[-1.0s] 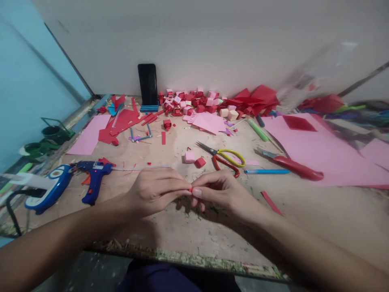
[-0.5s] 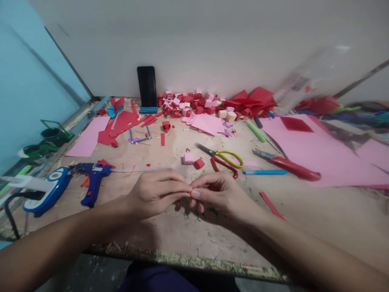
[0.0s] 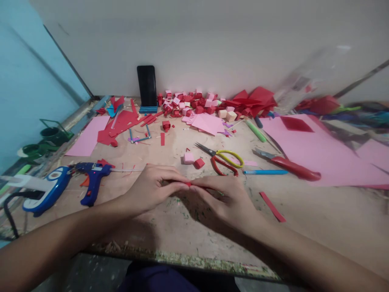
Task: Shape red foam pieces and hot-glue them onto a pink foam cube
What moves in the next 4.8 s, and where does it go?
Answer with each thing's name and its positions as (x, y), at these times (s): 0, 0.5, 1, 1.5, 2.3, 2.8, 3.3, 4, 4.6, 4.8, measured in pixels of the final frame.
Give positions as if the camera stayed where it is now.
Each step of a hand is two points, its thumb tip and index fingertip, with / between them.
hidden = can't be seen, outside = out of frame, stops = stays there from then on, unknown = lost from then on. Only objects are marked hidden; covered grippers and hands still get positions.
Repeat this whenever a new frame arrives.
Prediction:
small red foam strip: (188, 184) (190, 183) (190, 187) (189, 188) (188, 189) (189, 192) (190, 198) (189, 193) (191, 193) (194, 195)
left hand: (188, 185)/(193, 185) (188, 184)/(192, 184) (190, 190)/(192, 187) (188, 193)/(192, 190) (188, 193)/(191, 191) (188, 196)/(191, 193) (191, 202)/(190, 197) (193, 197)/(192, 190) (194, 195)/(190, 196) (192, 197)/(190, 197)
right hand: (192, 187)/(185, 191) (195, 185)/(190, 188) (197, 194)/(190, 193) (197, 197)/(188, 194) (194, 197)/(190, 194) (194, 195)/(194, 196) (195, 197)/(192, 195) (194, 190)/(189, 193) (190, 198)/(188, 203) (194, 192)/(190, 205)

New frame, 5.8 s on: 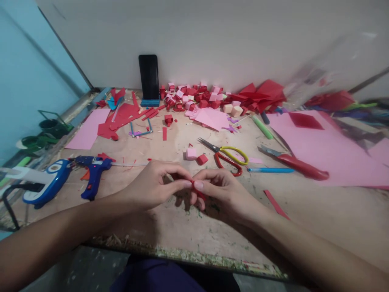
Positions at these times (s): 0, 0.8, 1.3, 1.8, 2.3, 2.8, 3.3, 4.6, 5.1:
small red foam strip: (194, 187) (198, 187) (198, 191) (192, 182) (192, 180) (193, 182) (192, 185) (190, 180) (190, 180)
right hand: (192, 183)/(192, 194) (196, 179)/(196, 194) (192, 180)/(197, 199) (191, 184)/(191, 183) (191, 181)/(192, 182) (192, 181)/(196, 185) (190, 185)/(194, 188) (190, 182)/(188, 185) (194, 181)/(190, 184)

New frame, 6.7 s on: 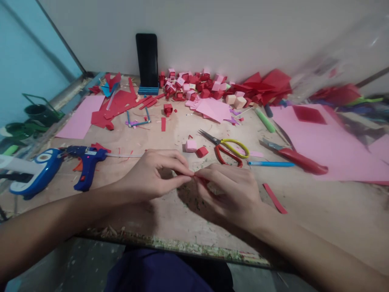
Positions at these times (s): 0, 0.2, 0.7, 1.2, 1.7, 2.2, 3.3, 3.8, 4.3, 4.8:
small red foam strip: (194, 175) (192, 177) (191, 186) (190, 186) (191, 186) (191, 177) (193, 178) (190, 174) (191, 172) (188, 177)
left hand: (190, 177)/(196, 179) (192, 179)/(196, 181) (199, 194)/(193, 188) (196, 192)/(194, 192) (194, 189)/(191, 189) (199, 184)/(188, 179) (194, 178)/(195, 180) (192, 174)/(191, 175) (194, 169)/(191, 164) (200, 172)/(188, 171)
right hand: (197, 179)/(196, 181) (197, 180)/(196, 183) (197, 187)/(194, 189) (201, 192)/(186, 186) (200, 192)/(186, 187) (194, 185)/(190, 184) (197, 183)/(193, 186) (199, 178)/(193, 178) (197, 178)/(191, 178) (196, 180)/(191, 181)

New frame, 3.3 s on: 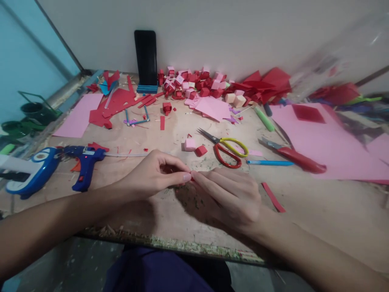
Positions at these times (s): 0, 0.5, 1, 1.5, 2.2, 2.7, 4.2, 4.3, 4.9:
left hand: (193, 177)/(194, 179) (191, 172)/(190, 174) (193, 167)/(190, 163) (199, 171)/(187, 170) (190, 175)/(189, 174) (189, 180)/(186, 178) (188, 180)/(187, 180) (190, 180)/(190, 176) (191, 178)/(193, 177)
right hand: (196, 182)/(192, 185) (198, 177)/(192, 177) (196, 177)/(190, 177) (194, 179)/(190, 180) (191, 181)/(190, 183) (190, 183)/(190, 185) (196, 179)/(190, 182) (196, 178)/(192, 181) (196, 177)/(194, 179)

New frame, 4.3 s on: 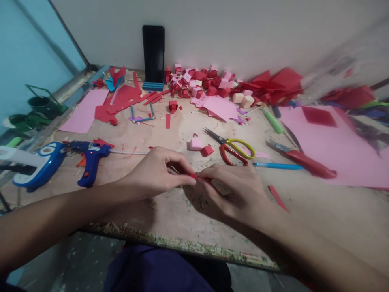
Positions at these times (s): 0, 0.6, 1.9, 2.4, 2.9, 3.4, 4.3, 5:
small red foam strip: (194, 176) (198, 176) (197, 175) (196, 177) (199, 178) (198, 181) (197, 169) (199, 178)
left hand: (197, 180)/(196, 177) (198, 178)/(200, 177) (201, 180)/(201, 174) (201, 183)/(200, 176) (199, 183)/(201, 180) (198, 186)/(203, 182) (200, 172)/(198, 168) (201, 176)/(197, 176)
right hand: (203, 179)/(199, 182) (204, 177)/(202, 179) (207, 179)/(200, 182) (205, 181)/(199, 187) (207, 178)/(202, 186) (202, 180)/(198, 184) (198, 172)/(188, 170) (201, 179)/(193, 189)

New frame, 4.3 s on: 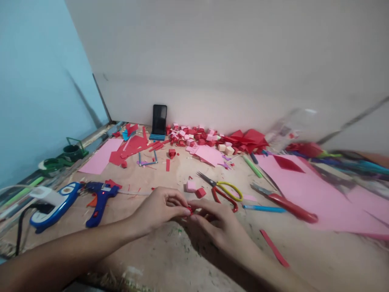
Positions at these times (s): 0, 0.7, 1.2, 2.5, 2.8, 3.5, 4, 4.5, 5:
small red foam strip: (190, 209) (192, 219) (193, 214) (192, 210) (191, 210) (192, 214) (191, 218) (190, 219) (191, 222)
left hand: (192, 213)/(191, 208) (194, 216)/(191, 216) (193, 218)/(196, 219) (189, 211)/(193, 211) (191, 210)/(191, 211) (191, 215)/(195, 217) (189, 218)/(193, 222) (190, 225)/(186, 227) (187, 219)/(195, 220)
right hand: (191, 212)/(182, 211) (193, 219)/(187, 229) (191, 215)/(192, 229) (187, 218)/(188, 223) (189, 216)/(186, 218) (191, 215)/(188, 224) (190, 221)/(187, 227) (187, 224)/(184, 227) (188, 220)/(182, 222)

